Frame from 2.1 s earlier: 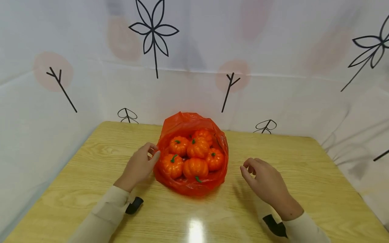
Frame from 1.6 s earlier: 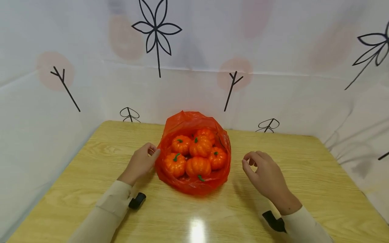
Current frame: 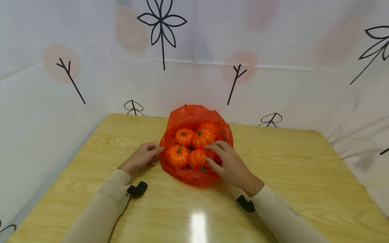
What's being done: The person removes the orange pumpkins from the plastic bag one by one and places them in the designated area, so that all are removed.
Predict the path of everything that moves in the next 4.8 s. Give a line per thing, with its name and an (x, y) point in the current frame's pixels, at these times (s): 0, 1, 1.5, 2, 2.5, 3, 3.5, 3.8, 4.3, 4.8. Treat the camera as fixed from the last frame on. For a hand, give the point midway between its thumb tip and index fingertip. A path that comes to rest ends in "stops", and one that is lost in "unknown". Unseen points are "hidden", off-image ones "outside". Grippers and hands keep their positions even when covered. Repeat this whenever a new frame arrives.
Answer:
small orange pumpkin: (199, 159) (199, 159) (200, 159) (202, 159) (203, 160) (206, 157) (209, 153) (209, 151) (214, 142) (226, 134)
right hand: (210, 155) (209, 160) (210, 160) (210, 162) (210, 162) (214, 159) (217, 155) (218, 153) (224, 144) (236, 135)

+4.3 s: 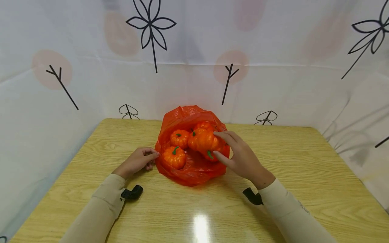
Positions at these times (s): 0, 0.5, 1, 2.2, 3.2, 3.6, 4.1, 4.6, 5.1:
small orange pumpkin: (208, 143) (220, 134) (232, 128) (242, 134) (244, 140) stops
right hand: (219, 145) (230, 135) (243, 128) (251, 130) (253, 134) (256, 134) (257, 137) (257, 138) (259, 135)

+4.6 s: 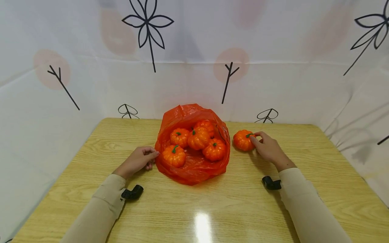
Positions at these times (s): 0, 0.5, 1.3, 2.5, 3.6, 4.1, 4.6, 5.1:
right hand: (257, 136) (260, 134) (263, 126) (225, 128) (204, 141) (205, 142) (207, 143) (208, 142)

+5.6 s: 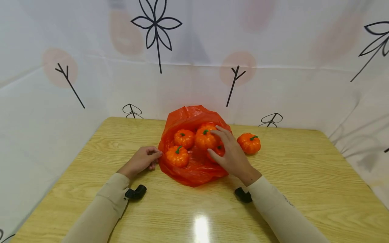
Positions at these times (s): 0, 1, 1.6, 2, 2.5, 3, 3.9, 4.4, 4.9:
small orange pumpkin: (207, 138) (227, 137) (245, 130) (256, 128) (266, 128) (273, 129) (275, 137) (273, 142) (272, 143)
right hand: (215, 142) (236, 142) (256, 135) (267, 130) (275, 129) (282, 130) (284, 136) (283, 140) (281, 143)

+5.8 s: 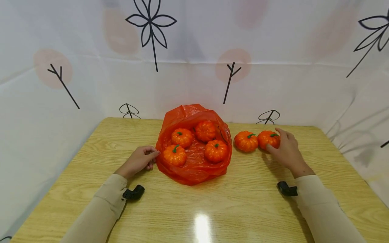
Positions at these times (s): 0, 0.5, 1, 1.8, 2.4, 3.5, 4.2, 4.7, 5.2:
right hand: (278, 135) (275, 130) (258, 133) (232, 136) (218, 148) (220, 151) (220, 154) (219, 155) (217, 158)

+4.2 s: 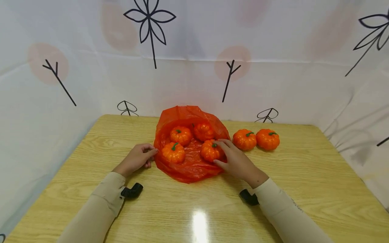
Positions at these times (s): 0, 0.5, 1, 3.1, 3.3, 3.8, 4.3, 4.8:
small orange pumpkin: (211, 151) (211, 152) (209, 154) (212, 149) (213, 145) (221, 136) (234, 126) (250, 126)
right hand: (218, 152) (218, 154) (216, 156) (221, 151) (222, 148) (230, 139) (244, 131) (259, 130)

